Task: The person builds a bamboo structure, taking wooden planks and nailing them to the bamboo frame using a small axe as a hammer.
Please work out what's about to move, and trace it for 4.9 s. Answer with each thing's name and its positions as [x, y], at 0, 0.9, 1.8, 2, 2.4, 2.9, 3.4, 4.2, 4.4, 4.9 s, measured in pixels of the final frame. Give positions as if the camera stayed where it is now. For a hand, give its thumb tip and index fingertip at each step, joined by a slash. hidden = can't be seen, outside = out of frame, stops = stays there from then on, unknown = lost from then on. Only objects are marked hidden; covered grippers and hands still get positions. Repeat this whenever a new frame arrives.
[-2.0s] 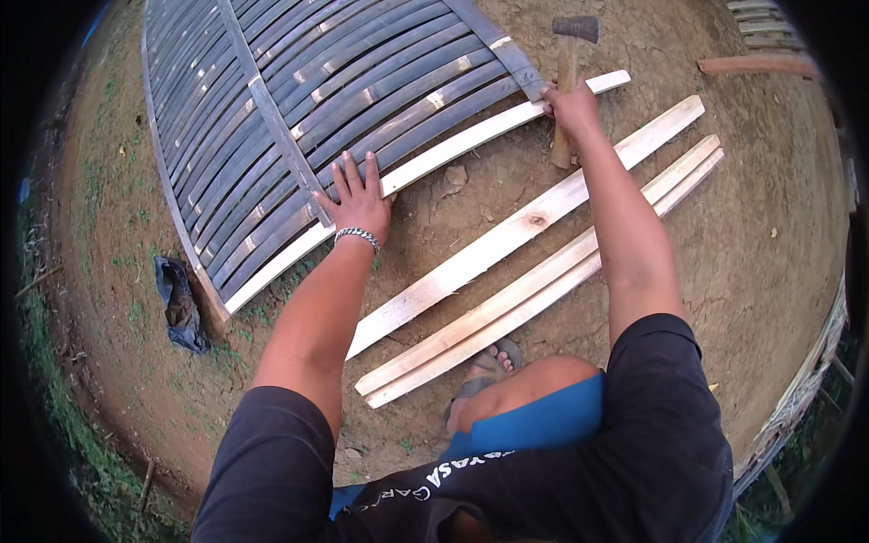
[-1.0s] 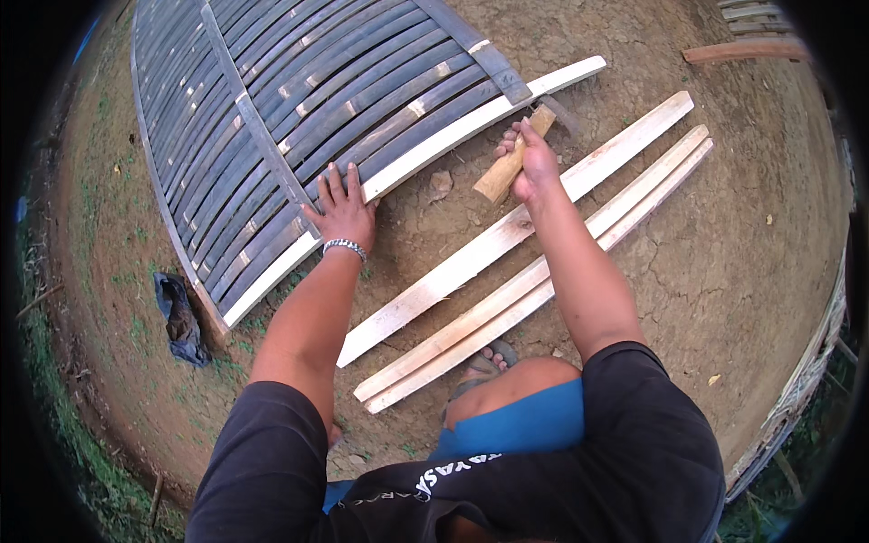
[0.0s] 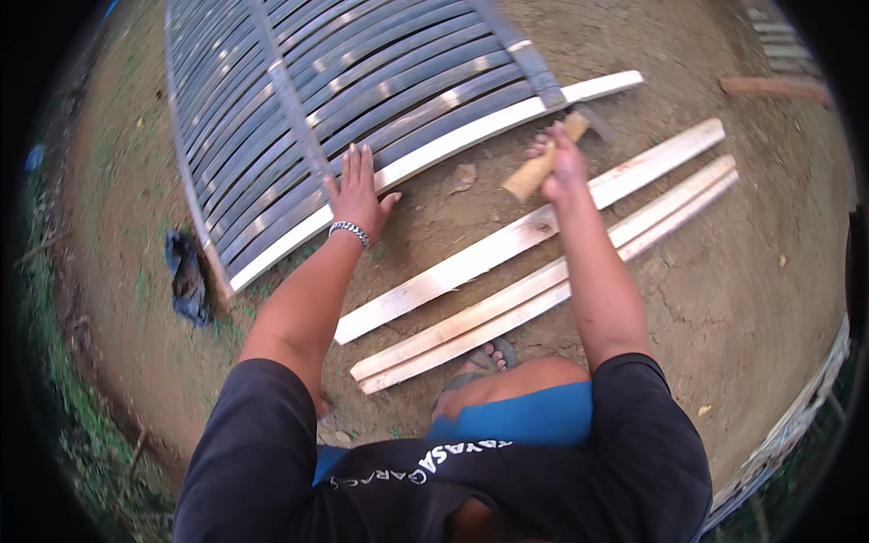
small axe with wooden handle: [555, 149] [557, 146] [628, 152] [626, 185] [476, 291] [448, 317] [616, 218] [566, 141] [578, 147] [554, 142]
right hand: [556, 122]/[547, 130] [555, 121]/[548, 128] [617, 128]/[614, 136] [611, 167]/[613, 178] [465, 291]/[477, 303] [435, 322]/[444, 330] [611, 206]/[608, 209] [567, 123]/[560, 129] [577, 131]/[573, 135] [561, 120]/[556, 125]

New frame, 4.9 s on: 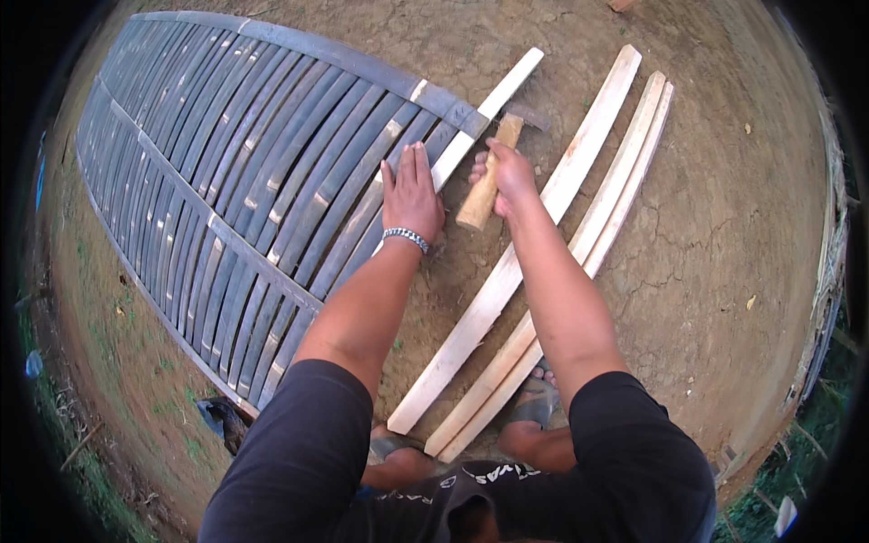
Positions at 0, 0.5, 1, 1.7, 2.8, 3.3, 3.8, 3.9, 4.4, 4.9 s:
small axe with wooden handle: [496, 162] [503, 164] [499, 138] [499, 132] [498, 131] [513, 145] [515, 135] [525, 111] [517, 128] [509, 132]
small metal nail: hidden hidden hidden [441, 125] [461, 113] [461, 115] stops
left hand: [434, 192]/[417, 142] [434, 192]/[417, 144] [434, 193]/[416, 147] [453, 119]/[451, 107] [467, 112]/[459, 113] [465, 117]/[458, 120] [470, 119]/[463, 119] [473, 116]/[466, 117] [474, 121]/[465, 123] [469, 122]/[463, 125]
right hand: [491, 138]/[490, 144] [495, 145]/[494, 150] [473, 121]/[495, 131] [469, 118]/[485, 127] [469, 120]/[487, 129] [499, 150]/[510, 145] [525, 159]/[526, 134] [535, 144]/[536, 116] [531, 155]/[532, 128] [525, 157]/[525, 129]

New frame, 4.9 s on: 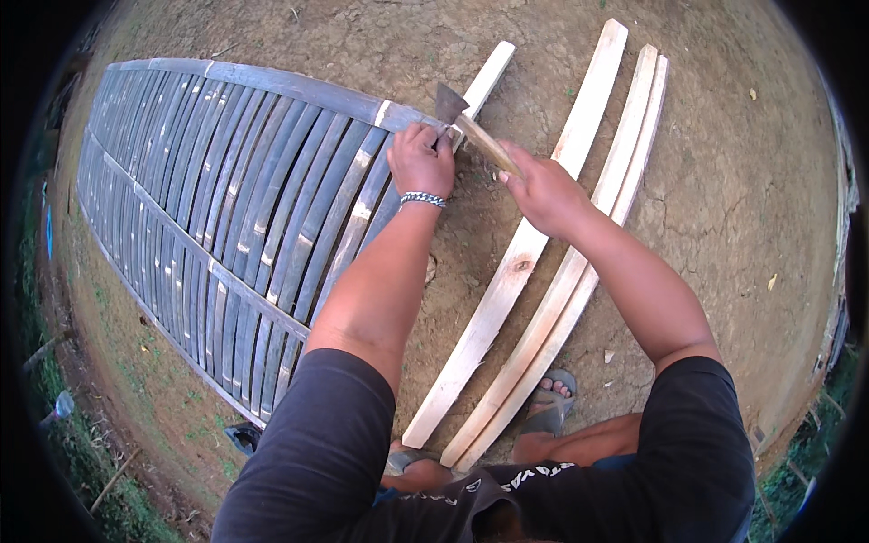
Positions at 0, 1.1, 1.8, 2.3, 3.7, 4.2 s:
small axe with wooden handle: [486, 144] [491, 117] [509, 104] [489, 106] [535, 99] [501, 103]
left hand: [447, 136]/[441, 139] [451, 134]/[441, 139] [457, 139]/[442, 133] [448, 162]/[403, 113] unknown
right hand: [505, 171]/[504, 137] [509, 160]/[507, 122] [484, 125]/[505, 107] [456, 118]/[481, 104] [534, 141]/[539, 107] [476, 124]/[509, 96]

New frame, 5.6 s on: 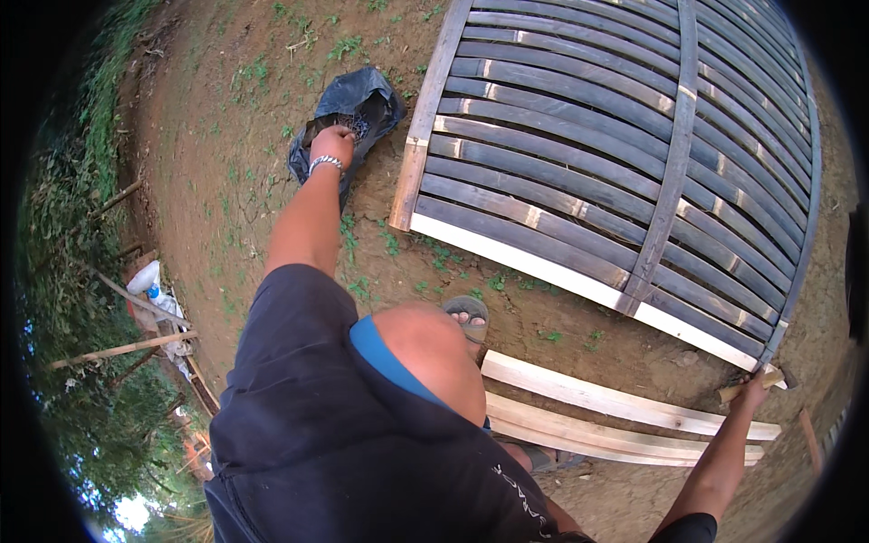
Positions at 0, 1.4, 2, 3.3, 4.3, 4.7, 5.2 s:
small axe with wooden handle: [754, 386] [747, 402] [753, 370] [754, 358] [754, 357] [746, 381] [756, 398]
left hand: [350, 134]/[346, 132] [359, 130]/[355, 130] [620, 135]/[633, 125] [762, 346]/[762, 337] [758, 342]/[757, 334] [753, 347]/[755, 344] [755, 349]/[756, 343]
right hand: [761, 364]/[757, 368] [755, 388]/[758, 385] [754, 349]/[747, 360] [750, 343]/[743, 351] [750, 343]/[745, 352] [737, 381]/[743, 379] [738, 413]/[756, 404]

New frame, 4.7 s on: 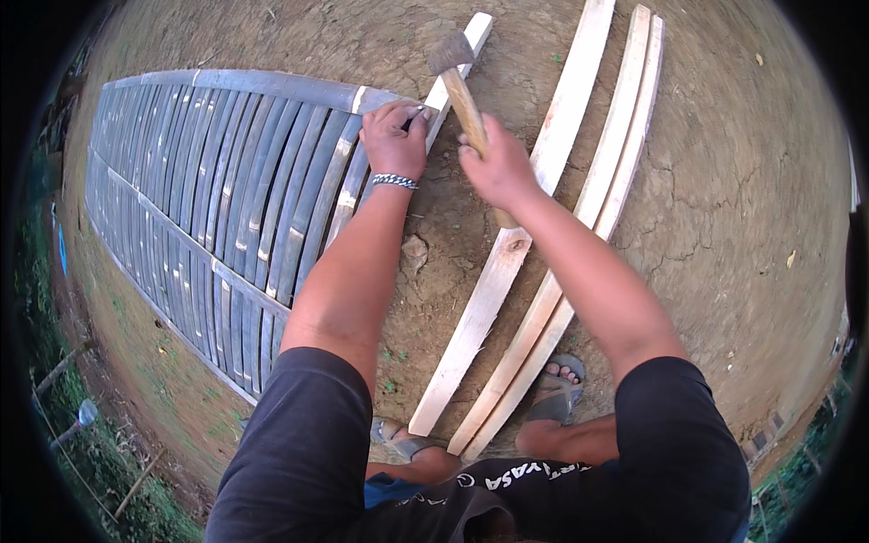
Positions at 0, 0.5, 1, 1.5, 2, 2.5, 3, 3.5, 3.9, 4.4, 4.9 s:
small axe with wooden handle: [470, 118] [460, 116] [468, 124] [464, 108] [477, 110] [481, 124] [458, 180] [474, 160] [485, 98] stops
left hand: [426, 116]/[421, 114] [428, 113]/[420, 111] [430, 114]/[423, 113] [429, 113]/[422, 111] [430, 113]/[424, 113] [429, 149]/[388, 96] [431, 150]/[392, 96] [432, 149]/[394, 96] stops
right hand: [460, 146]/[474, 120] [486, 149]/[479, 106] [497, 149]/[487, 107] [490, 146]/[480, 100] [507, 147]/[502, 110] [501, 163]/[503, 130] [452, 167]/[455, 167] [460, 175]/[473, 162] [485, 148]/[492, 101] [493, 153]/[502, 112] [497, 145]/[503, 108]

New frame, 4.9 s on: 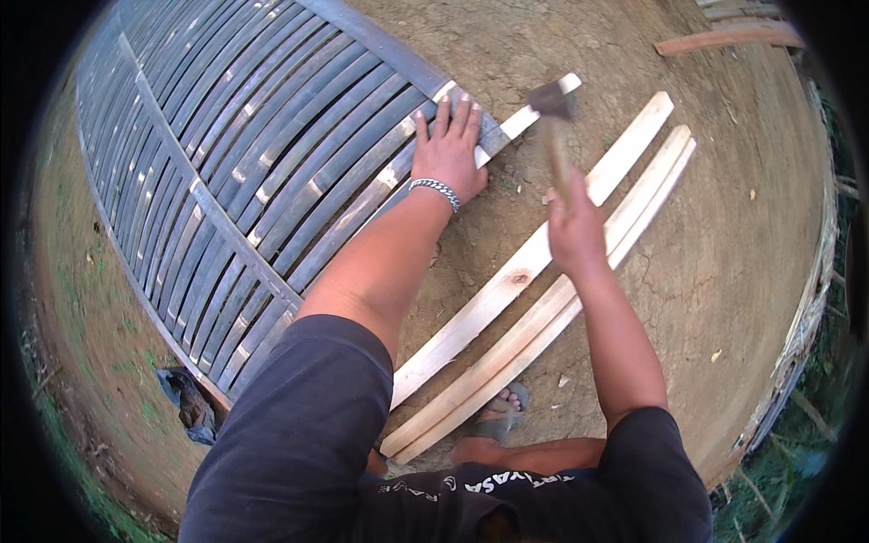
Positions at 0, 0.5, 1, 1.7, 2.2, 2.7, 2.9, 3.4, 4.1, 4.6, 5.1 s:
small axe with wooden handle: [558, 152] [629, 163] [522, 167] [613, 275] [530, 313] [442, 271] [451, 264] [448, 261] [453, 274] [437, 281] [417, 303]
small metal nail: hidden hidden hidden hidden hidden hidden hidden hidden hidden [190, 395] [300, 321]
right hand: [551, 194]/[564, 165] [563, 196]/[582, 165] [537, 197]/[548, 180] [620, 315]/[626, 287] [546, 340]/[541, 311] [433, 300]/[447, 276] [441, 288]/[450, 272] [445, 284]/[452, 268] [441, 293]/[456, 281] [429, 301]/[440, 283] [404, 321]/[415, 304]

